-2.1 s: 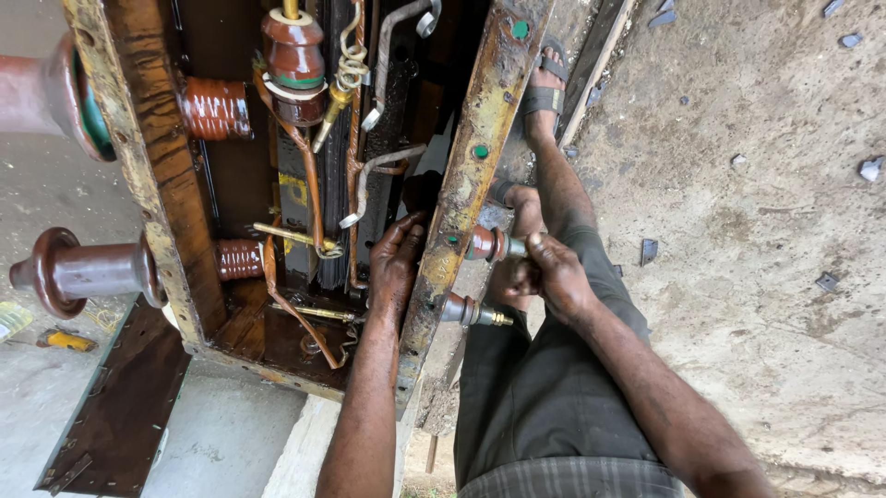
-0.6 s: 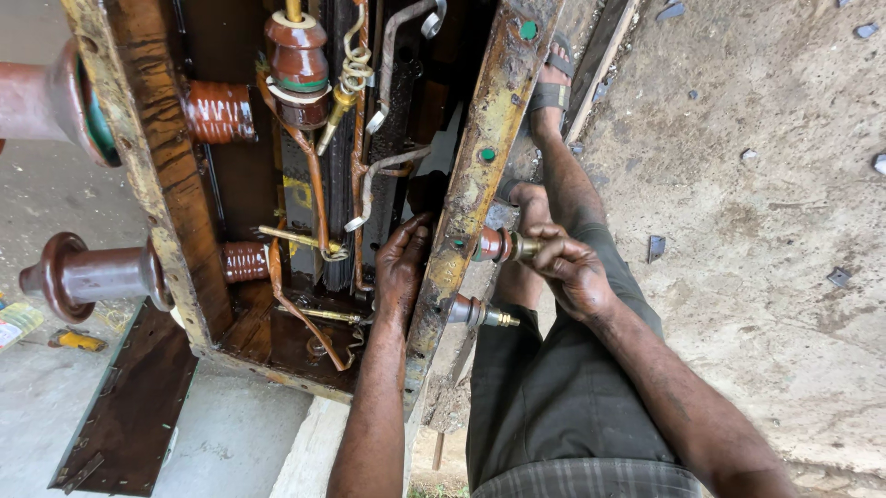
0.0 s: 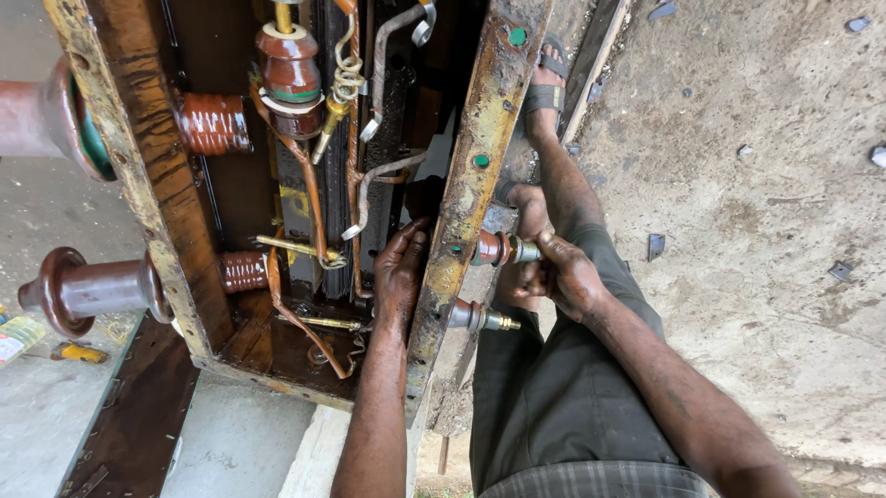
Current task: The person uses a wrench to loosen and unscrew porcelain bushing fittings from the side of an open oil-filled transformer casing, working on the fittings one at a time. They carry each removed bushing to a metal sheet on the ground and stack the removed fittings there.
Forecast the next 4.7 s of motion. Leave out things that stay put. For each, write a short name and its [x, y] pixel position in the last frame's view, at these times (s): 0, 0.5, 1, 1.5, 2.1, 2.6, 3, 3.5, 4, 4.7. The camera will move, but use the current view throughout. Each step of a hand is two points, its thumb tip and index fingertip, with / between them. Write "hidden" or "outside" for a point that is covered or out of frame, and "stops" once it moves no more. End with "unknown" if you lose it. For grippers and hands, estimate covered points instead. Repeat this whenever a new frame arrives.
left hand: [419, 235]/[428, 220] [419, 236]/[429, 220] [431, 238]/[438, 213] [441, 242]/[449, 221] [432, 232]/[447, 223] [430, 225]/[448, 218] [413, 230]/[425, 219] [412, 242]/[434, 232] [435, 256]/[451, 234] [429, 256]/[433, 256]
right hand: [545, 237]/[521, 245] [545, 262]/[546, 256] [544, 257]/[537, 251] [541, 258]/[533, 255] [542, 252]/[531, 249] [529, 258]/[524, 258] [511, 283]/[513, 242] [476, 256]/[489, 226] [507, 265]/[498, 222] [505, 259]/[489, 226]

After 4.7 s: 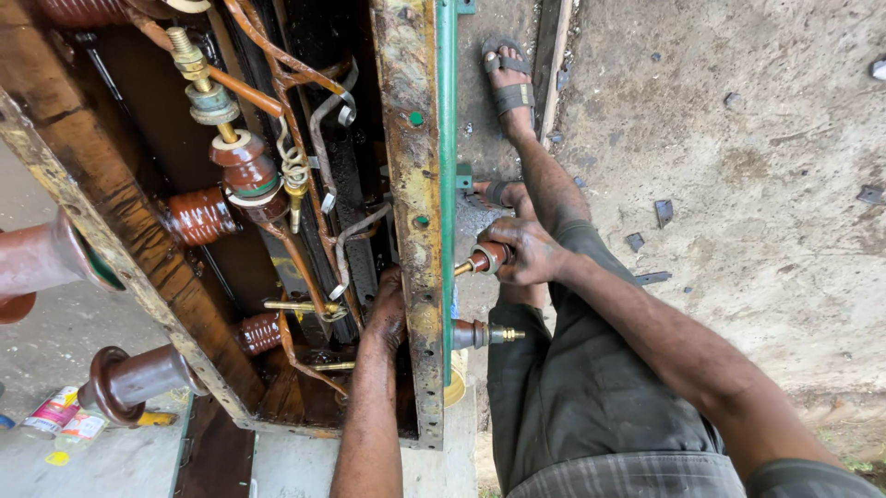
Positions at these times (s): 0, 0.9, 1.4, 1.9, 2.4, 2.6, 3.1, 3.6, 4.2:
brown porcelain bushing with brass stud: [490, 257] [536, 282] [451, 371] [401, 459] outside [356, 473] outside outside outside
left hand: [430, 279]/[433, 278] [350, 375]/[349, 342] [396, 382]/[401, 357] [343, 447]/[352, 400] outside/[289, 479] outside/[297, 457] outside outside outside
right hand: [499, 270]/[476, 243] [557, 320]/[526, 275] [491, 423]/[448, 384] outside outside [384, 491]/[307, 434] outside/[322, 401] outside/[326, 442] outside/[323, 484]

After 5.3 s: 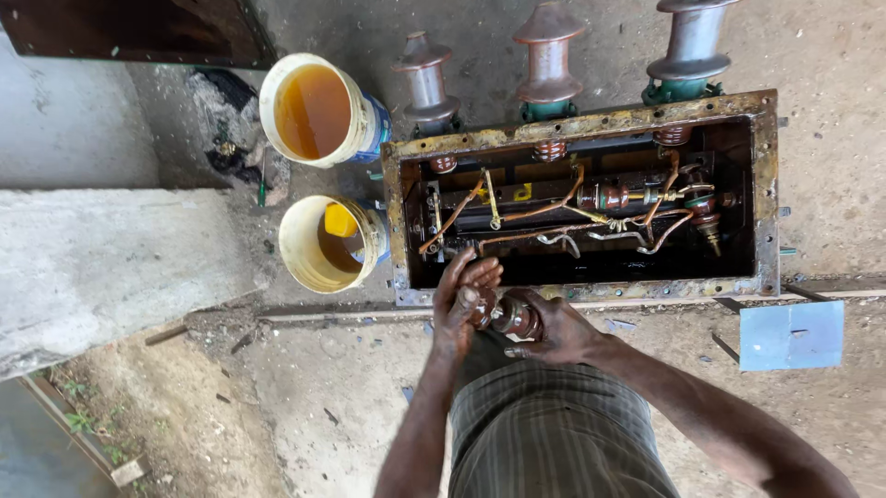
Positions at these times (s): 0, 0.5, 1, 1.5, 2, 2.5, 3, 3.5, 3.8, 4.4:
brown porcelain bushing with brass stud: [509, 317] [512, 248] [468, 216] [482, 215] stops
left hand: [478, 298]/[470, 250] [404, 321]/[386, 307] [398, 364]/[388, 355] [451, 292]/[444, 271] [491, 285]/[487, 263] [476, 246]/[480, 239] [492, 300]/[489, 263] [475, 319]/[486, 274] [468, 316]/[484, 277] [473, 312]/[485, 286]
right hand: [508, 348]/[504, 291] [517, 274]/[530, 233] [490, 228]/[469, 196] [508, 219]/[517, 195] [483, 334]/[494, 329] [488, 330]/[498, 323] [459, 306]/[485, 298] [458, 306]/[481, 296] [454, 305]/[455, 296] [475, 312]/[472, 303]

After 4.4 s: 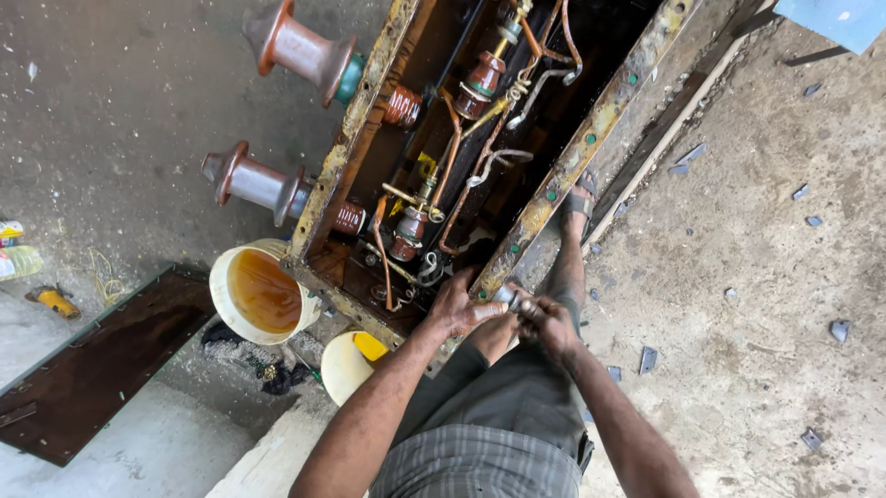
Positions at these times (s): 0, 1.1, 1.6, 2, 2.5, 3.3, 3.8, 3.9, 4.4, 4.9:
left hand: [508, 308]/[500, 272] [481, 262]/[488, 255] [479, 263]/[487, 256] [480, 262]/[486, 257] [480, 264]/[488, 259] stops
right hand: [524, 301]/[515, 295] [540, 296]/[516, 311] [531, 304]/[525, 291] [529, 309]/[529, 300] [532, 313]/[529, 308] [532, 312]/[524, 312] [536, 315]/[535, 305] [537, 313]/[531, 307] [539, 301]/[521, 310] [538, 325]/[538, 308]

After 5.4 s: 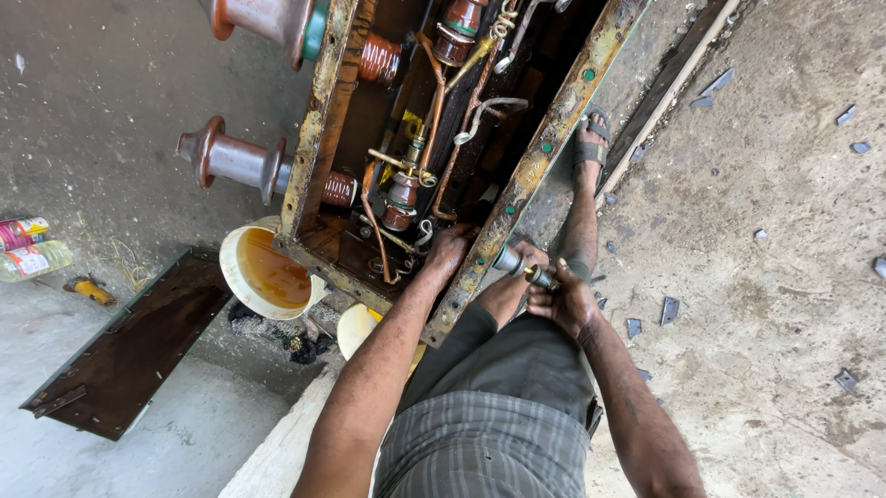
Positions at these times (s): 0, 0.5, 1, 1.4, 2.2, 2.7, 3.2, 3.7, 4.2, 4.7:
grey-brown porcelain bushing with brass stud: [518, 264] [517, 265] [518, 266] [519, 267] [520, 264] [519, 264] [521, 265] [517, 266] [527, 264] [626, 291]
left hand: [482, 223]/[489, 222] [482, 222]/[489, 221] [484, 221]/[493, 221] [486, 218]/[494, 217] [488, 215]/[489, 215] [487, 214]/[490, 216] [485, 212]/[487, 215] [492, 214]/[495, 212] [495, 226]/[506, 229] [472, 218]/[461, 216]
right hand: [556, 261]/[533, 268] [545, 256]/[533, 264] [552, 275]/[551, 267] [554, 276]/[547, 265] [552, 278]/[548, 266] [552, 279]/[553, 266] [557, 266]/[545, 263] [506, 289]/[512, 245] [506, 272]/[516, 247] [604, 296]/[622, 279]

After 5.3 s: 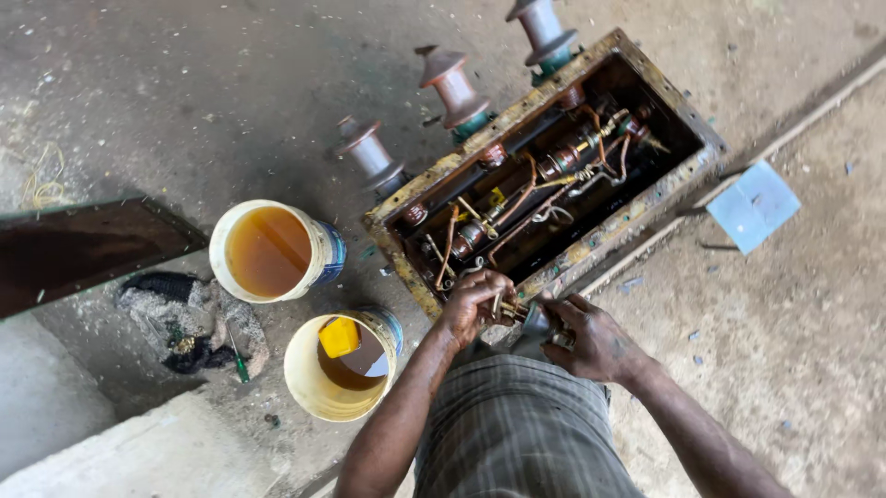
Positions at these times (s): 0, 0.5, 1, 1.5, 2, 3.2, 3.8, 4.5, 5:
grey-brown porcelain bushing with brass stud: [534, 318] [505, 310] [515, 297] [489, 295] [468, 308] [490, 327] [487, 336] [490, 339] [480, 341]
left hand: [499, 282]/[506, 284] [480, 272]/[489, 278] [487, 277]/[492, 270] [462, 268]/[474, 266] [429, 271]/[448, 269] [446, 287]/[462, 286] [446, 301]/[460, 301] [447, 304]/[457, 301] [436, 317]/[444, 309]
right hand: [542, 351]/[538, 296] [547, 343]/[530, 317] [578, 284]/[569, 262] [551, 291]/[548, 269] [530, 299]/[517, 288] [536, 312]/[519, 310] [519, 347]/[511, 311] [521, 331]/[508, 322] [504, 350]/[499, 303]

